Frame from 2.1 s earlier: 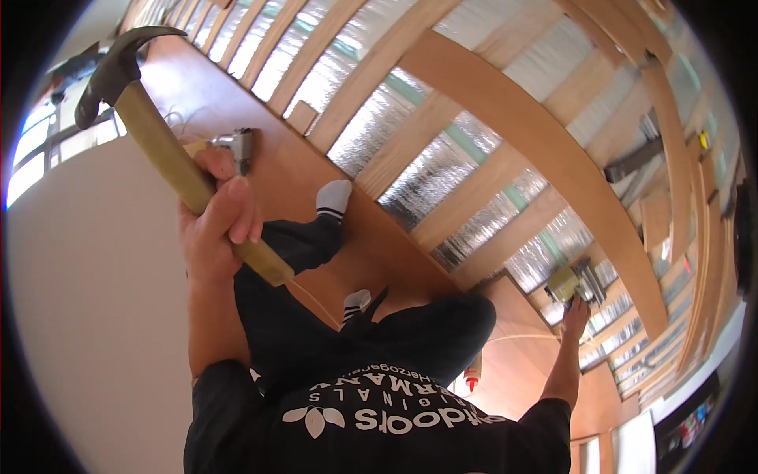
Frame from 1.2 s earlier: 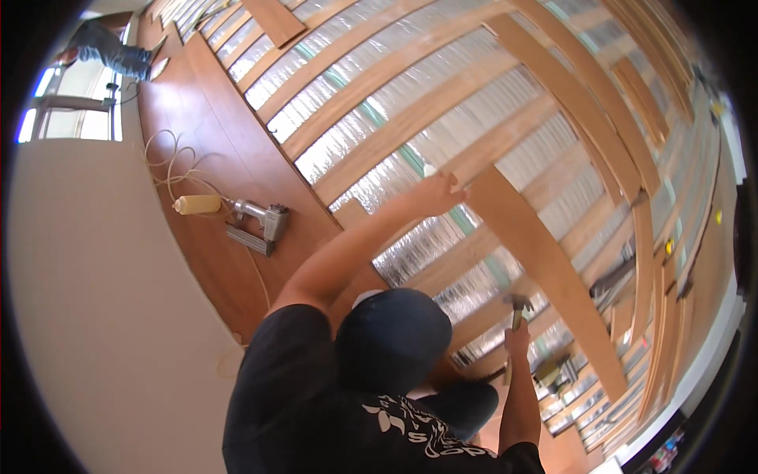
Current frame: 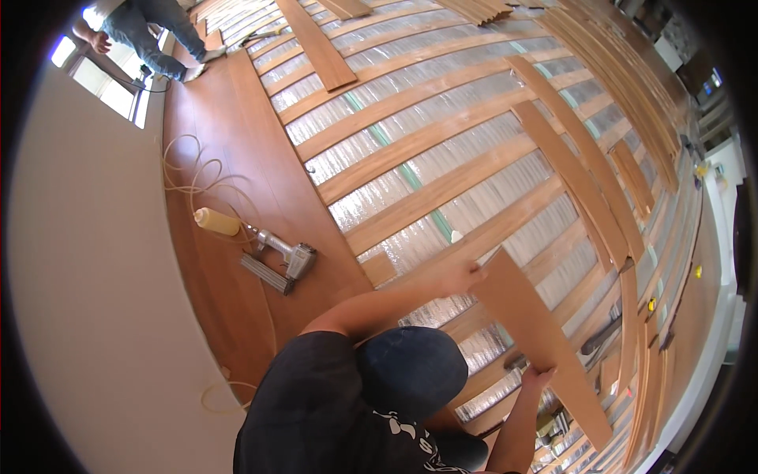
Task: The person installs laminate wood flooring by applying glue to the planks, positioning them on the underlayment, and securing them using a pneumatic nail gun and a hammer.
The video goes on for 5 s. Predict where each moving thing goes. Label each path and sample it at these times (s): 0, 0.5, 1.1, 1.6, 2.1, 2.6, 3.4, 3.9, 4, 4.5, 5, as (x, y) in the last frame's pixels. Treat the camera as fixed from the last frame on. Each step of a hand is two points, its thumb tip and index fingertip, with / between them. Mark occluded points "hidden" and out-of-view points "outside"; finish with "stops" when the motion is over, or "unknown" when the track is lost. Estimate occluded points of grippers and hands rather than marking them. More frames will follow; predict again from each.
wooden floor plank: (541, 334) (557, 286) (575, 338) stops
long wooden floor plank: (314, 41) (314, 41) (314, 41) (309, 51) (346, 98) (452, 306) (434, 338) (419, 311) (419, 311) (419, 311) (419, 318)
left hand: (487, 271)/(484, 274) (365, 183)/(356, 175) (326, 163)/(320, 148) (324, 167)/(322, 152) (320, 168)/(319, 155) (437, 225)/(418, 214) (422, 265)/(407, 257) (368, 312)/(368, 309) (326, 339)/(325, 337) (396, 353)/(397, 349) (452, 370)/(461, 351)
right hand: (559, 363)/(554, 352) (564, 296)/(558, 289) (417, 129)/(430, 126) (327, 94)/(350, 71) (388, 228)/(409, 194) (466, 420)/(490, 389) (466, 420)/(491, 411) (475, 423)/(491, 419) (494, 445)/(508, 443) outside outside

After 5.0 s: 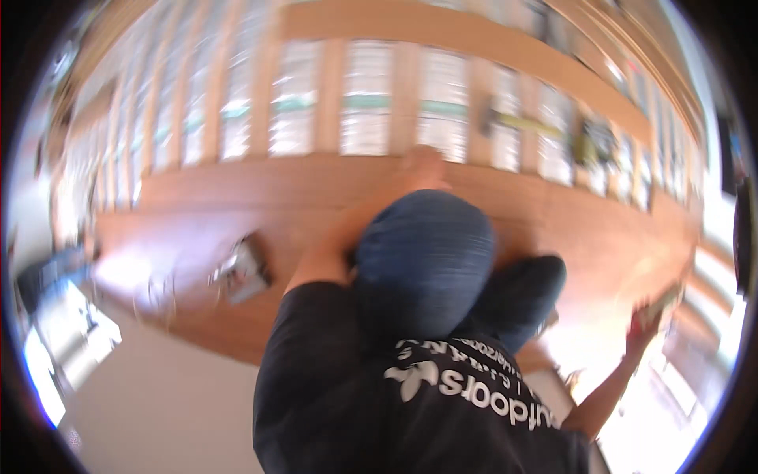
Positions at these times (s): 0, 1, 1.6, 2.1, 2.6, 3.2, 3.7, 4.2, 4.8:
long wooden floor plank: (373, 180) (413, 119) (386, 191) (388, 185) (383, 184) (362, 189) (380, 105) (416, 127) (342, 123)
white glue bottle with red nozzle: (657, 308) (692, 350) (699, 383) (672, 381) (635, 393) (640, 337) (643, 365) (650, 350) (628, 136)
left hand: (445, 188)/(433, 165) (328, 97)/(302, 111) (370, 164)/(344, 176) (365, 163)/(342, 177) (371, 163)/(341, 181) (269, 241)/(263, 209) (267, 161)/(287, 137) (355, 133)/(361, 127) (318, 134)/(311, 126)
right hand: (656, 309)/(652, 297) (679, 343)/(692, 313) (673, 341)/(684, 317) (634, 352)/(668, 341) (612, 392)/(637, 373) (643, 338)/(641, 308) (639, 377)/(647, 356) (645, 356)/(649, 330) (648, 133)/(607, 67)

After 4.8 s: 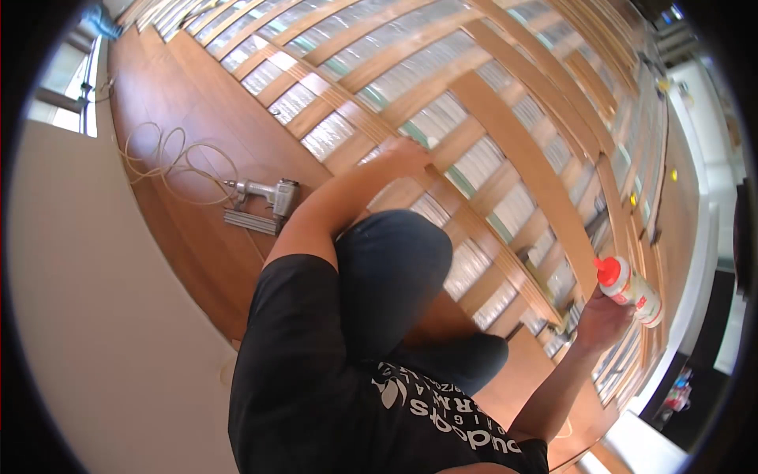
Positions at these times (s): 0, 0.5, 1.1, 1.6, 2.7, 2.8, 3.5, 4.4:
long wooden floor plank: (432, 178) (373, 123) (365, 108) (367, 107) (364, 118) (365, 118) (368, 120) (387, 133)
white glue bottle with red nozzle: (629, 290) (368, 21) (273, 6) (265, 13) (371, 70) (368, 66) (410, 94) (453, 144)
left hand: (421, 171)/(420, 161) (403, 155)/(401, 145) (412, 147)/(413, 148) (411, 148)/(415, 149) (399, 146)/(402, 131) (399, 147)/(402, 133) (353, 106)/(353, 97) (377, 119)/(377, 116)
right hand: (630, 303)/(629, 266) (366, 20)/(371, 18) (262, 16)/(273, 4) (257, 25)/(262, 17) (357, 83)/(364, 74) (356, 80)/(363, 70) (396, 95)/(407, 90) (434, 146)/(444, 141)

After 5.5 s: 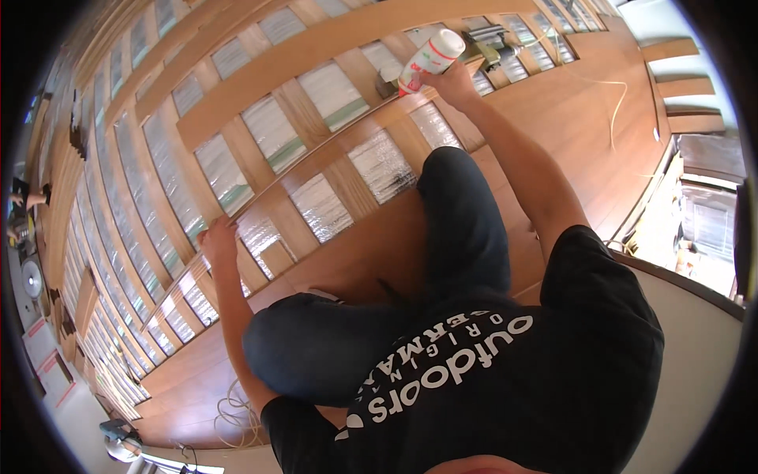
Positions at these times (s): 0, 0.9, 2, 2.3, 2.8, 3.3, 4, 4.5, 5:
long wooden floor plank: (270, 194) (294, 177) (268, 212) (247, 227) (266, 207) (268, 207) (273, 213) (278, 208) (289, 203)
white glue bottle with red nozzle: (429, 63) (499, 38) hidden hidden (543, 175) (548, 184) stops
left hand: (233, 226)/(228, 222) (231, 231)/(224, 224) (245, 226)/(242, 227) (239, 221)/(240, 218) (239, 226)/(240, 223) (243, 229)/(241, 229) (241, 225)/(232, 228) (241, 235)/(237, 236) (245, 244)/(245, 239)
right hand: (414, 78)/(419, 66) (489, 47)/(497, 38) unknown

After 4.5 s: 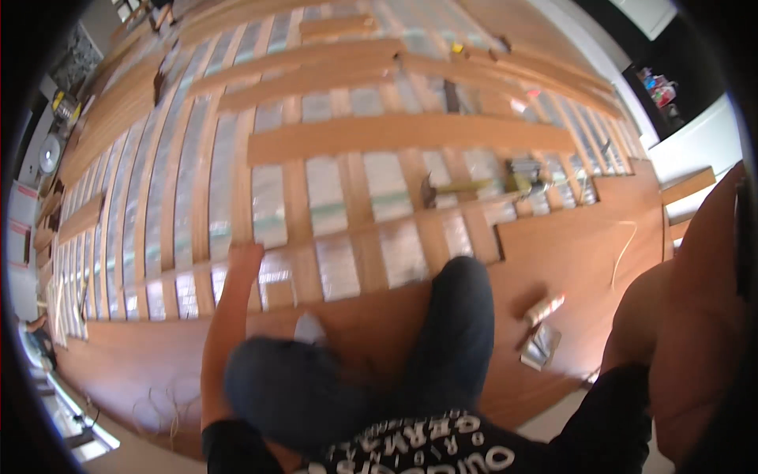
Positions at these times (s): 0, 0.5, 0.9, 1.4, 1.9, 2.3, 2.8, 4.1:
claw hammer with yellow-green handle: (458, 187) (458, 187) (458, 187) (458, 187) (458, 187) (458, 187) (458, 187) (276, 206)
long wooden floor plank: (302, 251) (312, 253) (339, 272) (353, 280) (333, 283) (340, 293) (356, 305) (316, 297)
left hand: (259, 257)/(255, 256) (259, 265)/(261, 261) (278, 291)/(276, 277) (282, 249)/(274, 258) (259, 257)/(250, 268) (268, 263)/(261, 271) (277, 270)/(276, 273) (229, 278)/(232, 285)

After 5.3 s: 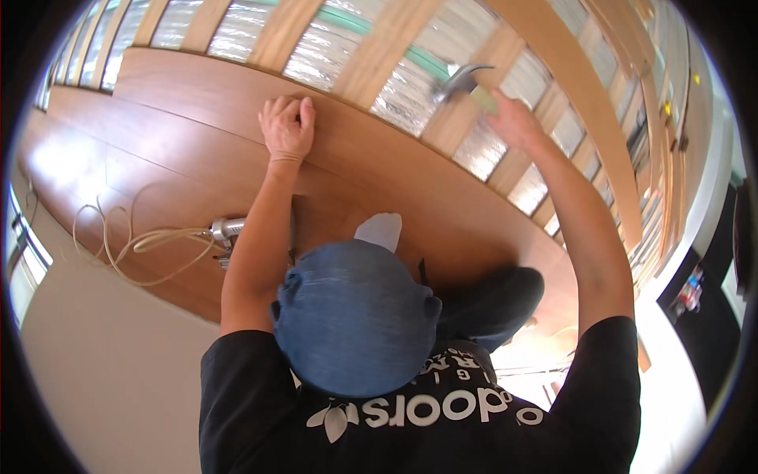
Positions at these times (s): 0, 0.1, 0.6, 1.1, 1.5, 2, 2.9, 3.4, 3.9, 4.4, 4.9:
claw hammer with yellow-green handle: (491, 105) (495, 114) (461, 135) (510, 176) (520, 171) (520, 171) (520, 171) (520, 171) (505, 150) (521, 160) outside
silver pneumatic nail gun: (230, 236) (230, 236) (230, 236) (230, 236) (230, 236) (230, 236) (253, 237) (221, 238) (169, 212) (167, 208) (153, 222)
left hand: (309, 101)/(306, 111) (309, 100)/(305, 110) (302, 104)/(298, 107) (300, 127)/(293, 124) (312, 156)/(305, 150) (271, 199)/(251, 180) (295, 254)/(265, 238) (263, 257)/(240, 243) (202, 218)/(183, 214) (193, 217)/(175, 216) (145, 91)/(136, 87)
right hand: (483, 114)/(485, 95) (485, 115)/(494, 99) (467, 144)/(462, 125) (503, 177)/(501, 166) (519, 219)/(516, 213) (560, 252)/(559, 244) (557, 257)/(560, 248) (549, 212)/(550, 200) (497, 144)/(495, 124) (511, 167)/(517, 148) outside

